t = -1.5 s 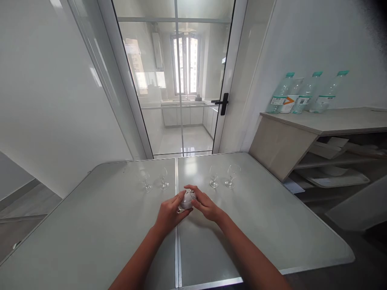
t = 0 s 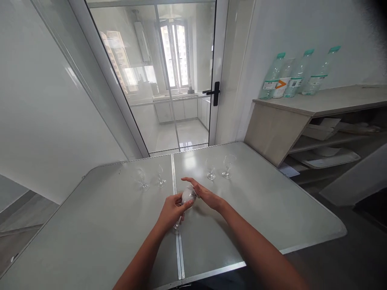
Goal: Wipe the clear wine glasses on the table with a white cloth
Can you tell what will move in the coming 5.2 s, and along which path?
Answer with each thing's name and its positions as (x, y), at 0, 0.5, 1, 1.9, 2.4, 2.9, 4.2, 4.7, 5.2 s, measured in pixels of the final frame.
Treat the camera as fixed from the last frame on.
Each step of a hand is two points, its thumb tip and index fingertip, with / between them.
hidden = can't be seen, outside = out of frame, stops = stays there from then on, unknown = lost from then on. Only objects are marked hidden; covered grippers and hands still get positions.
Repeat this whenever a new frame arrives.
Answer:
clear wine glass: (186, 203) (186, 205) (186, 199) (188, 198) (190, 197) (186, 191) (189, 194) (195, 200) (183, 189)
white cloth: (189, 196) (189, 196) (188, 195) (194, 187) (201, 179) hidden (196, 172) (201, 197) (183, 188)
left hand: (193, 201)/(191, 205) (186, 195)/(192, 207) (192, 203)/(187, 194) (187, 202)/(188, 210) (184, 201)/(188, 208) (181, 196)/(184, 198) (187, 201)/(189, 197) (191, 206)/(193, 203) (184, 197)/(184, 205)
right hand: (196, 183)/(183, 180) (197, 179)/(183, 182) (192, 184)/(184, 180) (199, 180)/(194, 174) (212, 172)/(209, 166) unknown

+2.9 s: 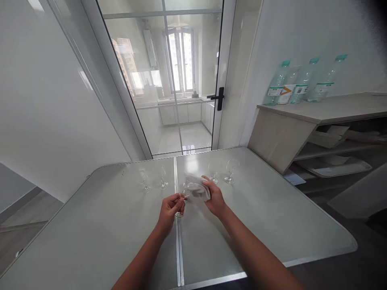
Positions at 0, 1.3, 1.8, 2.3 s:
clear wine glass: (188, 194) (191, 198) (197, 204) (185, 192)
white cloth: hidden (199, 175) (203, 201) (185, 191)
left hand: (183, 199)/(186, 201) (189, 204)/(191, 200) (193, 210)/(195, 206) (186, 200)/(186, 208)

